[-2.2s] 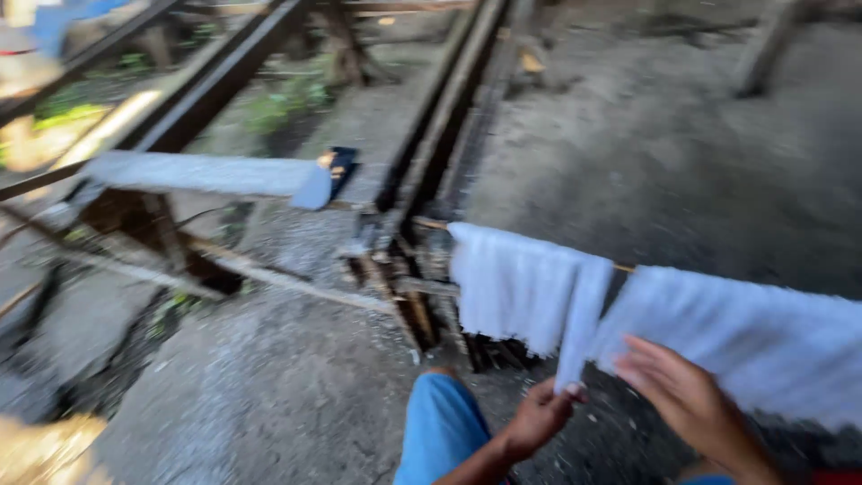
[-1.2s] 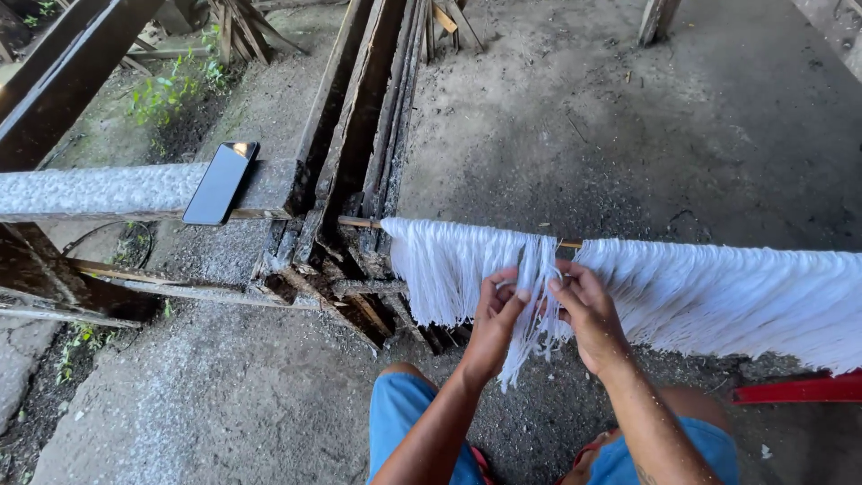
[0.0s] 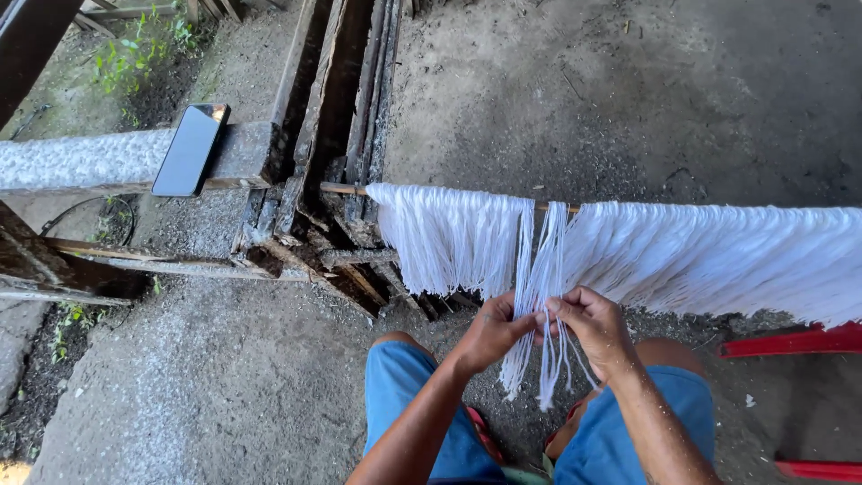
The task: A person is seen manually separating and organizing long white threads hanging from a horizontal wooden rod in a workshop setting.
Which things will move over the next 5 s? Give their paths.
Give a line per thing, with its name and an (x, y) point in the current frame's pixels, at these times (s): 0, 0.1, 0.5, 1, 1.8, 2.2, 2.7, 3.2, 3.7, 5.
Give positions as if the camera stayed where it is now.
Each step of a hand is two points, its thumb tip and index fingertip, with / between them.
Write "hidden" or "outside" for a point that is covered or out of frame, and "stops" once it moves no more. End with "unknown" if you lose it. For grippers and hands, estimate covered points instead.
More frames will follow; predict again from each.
left hand: (549, 315)/(548, 316) (547, 324)/(544, 325) (526, 330)/(536, 335) (520, 338)/(531, 338) (529, 335)/(527, 338) (523, 336)/(520, 327) (508, 324)/(507, 329) (515, 334)/(508, 337) (519, 340)/(528, 357) (516, 350)/(510, 371)
right hand: (546, 303)/(554, 311) (542, 308)/(546, 311) (548, 315)/(544, 313) (552, 316)/(542, 311) (537, 316)/(535, 318) (548, 313)/(541, 306) (537, 315)/(545, 318) (529, 311)/(516, 312) (547, 285)/(556, 287) (525, 316)/(516, 330)

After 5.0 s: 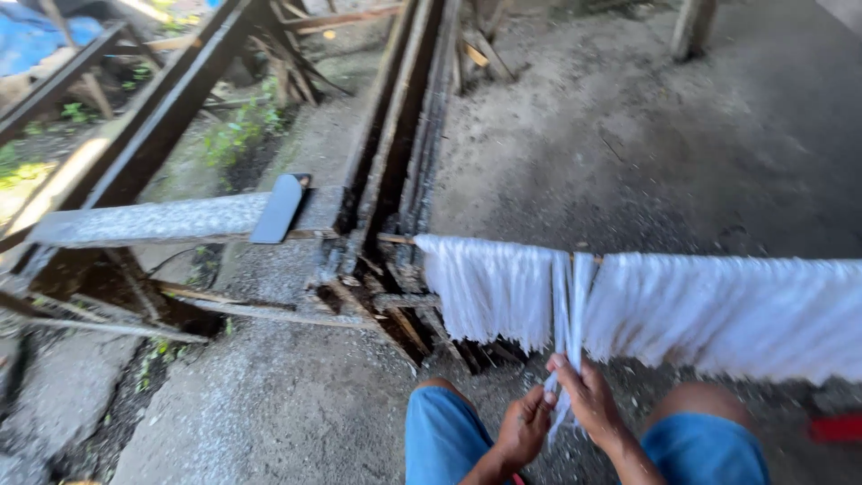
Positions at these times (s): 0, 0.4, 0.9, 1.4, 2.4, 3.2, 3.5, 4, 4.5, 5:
white thread bundle: (570, 330) (570, 324) (573, 314) (567, 298) (561, 325) (505, 294) (541, 294) hidden hidden hidden
left hand: (552, 394)/(546, 416) (553, 390)/(542, 411) (544, 340)/(545, 352) (566, 309)/(578, 323) (565, 321)/(580, 333) (500, 311)/(504, 314) (558, 310)/(556, 292) (527, 295)/(518, 262) (613, 277)/(603, 274) (637, 282)/(619, 288)

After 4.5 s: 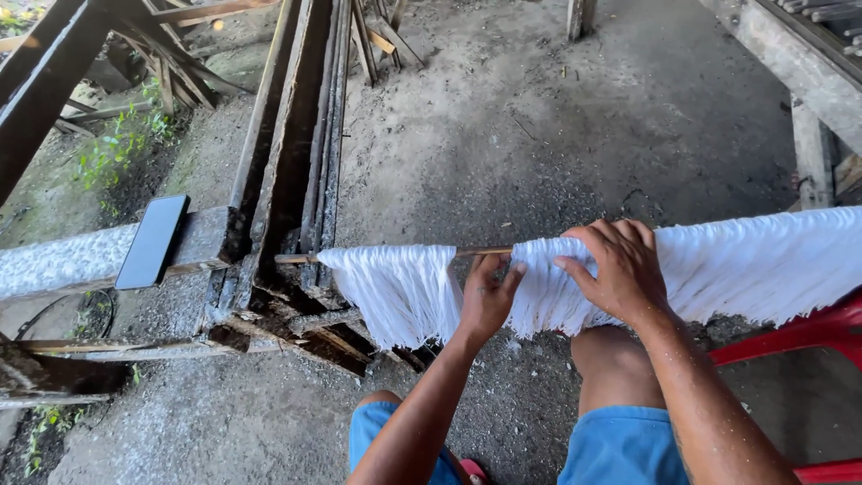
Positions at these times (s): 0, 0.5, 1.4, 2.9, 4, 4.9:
white thread bundle: (519, 280) (518, 279) (494, 282) (489, 319) (481, 334) (484, 333)
left hand: (519, 266)/(510, 263) (542, 268)/(527, 275) (495, 259)/(490, 261) (499, 316)/(513, 334) (484, 337)/(486, 351) (487, 345)/(487, 344)
right hand: (560, 265)/(567, 238) (561, 265)/(567, 235) (518, 299)/(516, 266) (514, 292)/(503, 274) (483, 329)/(487, 333) (497, 358)/(487, 382)

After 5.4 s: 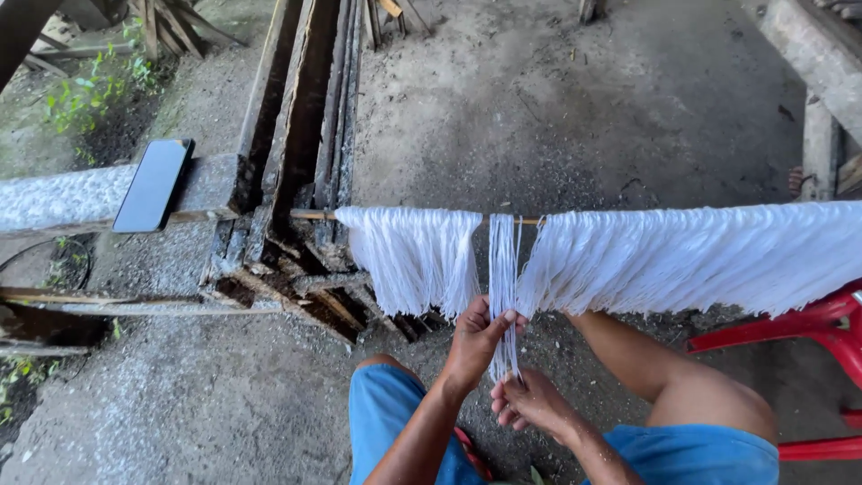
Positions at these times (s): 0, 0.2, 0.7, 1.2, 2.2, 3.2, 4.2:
white thread bundle: (504, 299) (494, 305) (497, 300) (489, 302) (493, 295) (500, 296) (460, 295)
left hand: (511, 314)/(510, 312) (504, 316)/(501, 319) (500, 330)/(505, 329) (494, 346)/(489, 354) (487, 336)/(490, 341) (491, 373)/(498, 387) (507, 253)/(504, 245)
right hand: (503, 381)/(497, 406) (512, 405)/(505, 413) (525, 314)/(520, 318) (538, 300)/(537, 299) (499, 318)/(497, 322) (506, 315)/(489, 313) (468, 394)/(482, 394)

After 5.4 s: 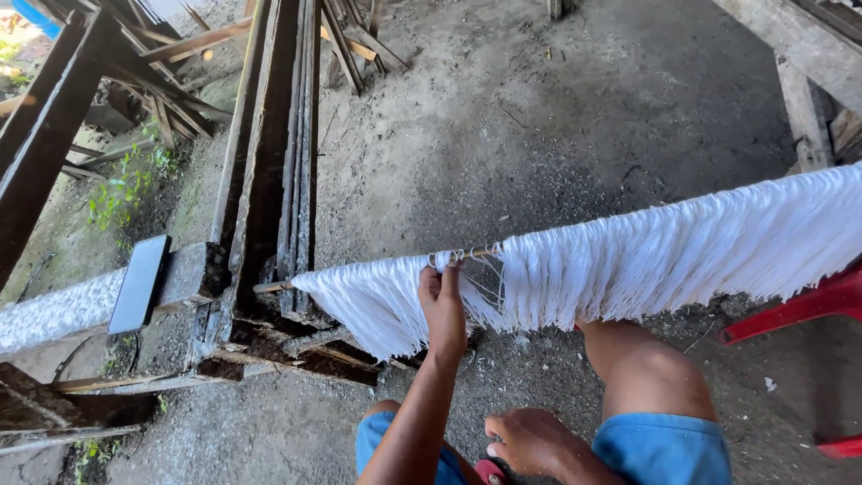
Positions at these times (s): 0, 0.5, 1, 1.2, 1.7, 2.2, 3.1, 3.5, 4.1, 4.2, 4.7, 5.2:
white thread bundle: (461, 286) (468, 307) (469, 336) (468, 343) (470, 338) (464, 333) (467, 335) (465, 333) (461, 335) (458, 335) (449, 340) (463, 342)
left hand: (459, 264)/(450, 285) (475, 303)/(491, 309) (486, 397)/(498, 405) (493, 418)/(502, 428) (437, 327)/(444, 328) (442, 331)/(449, 332) (480, 341)/(480, 349) (473, 349)/(476, 345) (470, 348)/(474, 354) (464, 350)/(467, 355) (449, 361)/(456, 366) (476, 403)/(478, 412)
right hand: (491, 448)/(502, 439) (491, 449)/(498, 440) (484, 353)/(485, 336) (464, 346)/(464, 353) (482, 348)/(494, 349) (478, 345)/(494, 353) (480, 362)/(491, 367) (486, 359)/(495, 361) (476, 361)/(483, 372) (483, 358)/(489, 366) (506, 338)/(494, 336) (465, 357)/(464, 361)

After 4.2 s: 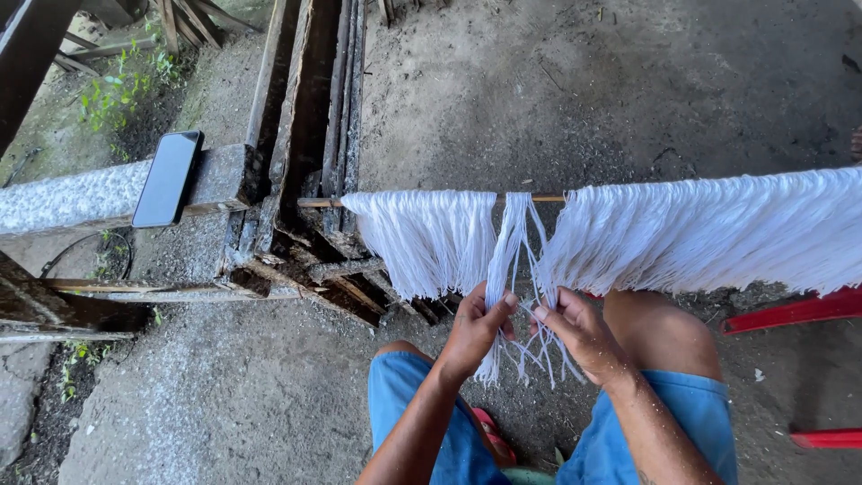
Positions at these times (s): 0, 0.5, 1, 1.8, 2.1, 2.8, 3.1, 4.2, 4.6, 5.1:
left hand: (515, 295)/(514, 301) (499, 304)/(503, 311) (522, 348)/(521, 357) (502, 330)/(496, 341) (514, 330)/(514, 333) (524, 344)/(523, 346) (507, 320)/(507, 334) (514, 312)/(513, 317) (508, 322)/(508, 329) (513, 314)/(513, 319)
right hand: (534, 306)/(537, 315) (557, 290)/(541, 287) (517, 302)/(513, 307) (536, 304)/(529, 303) (519, 312)/(512, 319) (522, 308)/(510, 306) (526, 311)/(523, 311) (526, 309)/(522, 303) (540, 296)/(531, 298) (524, 305)/(527, 304)

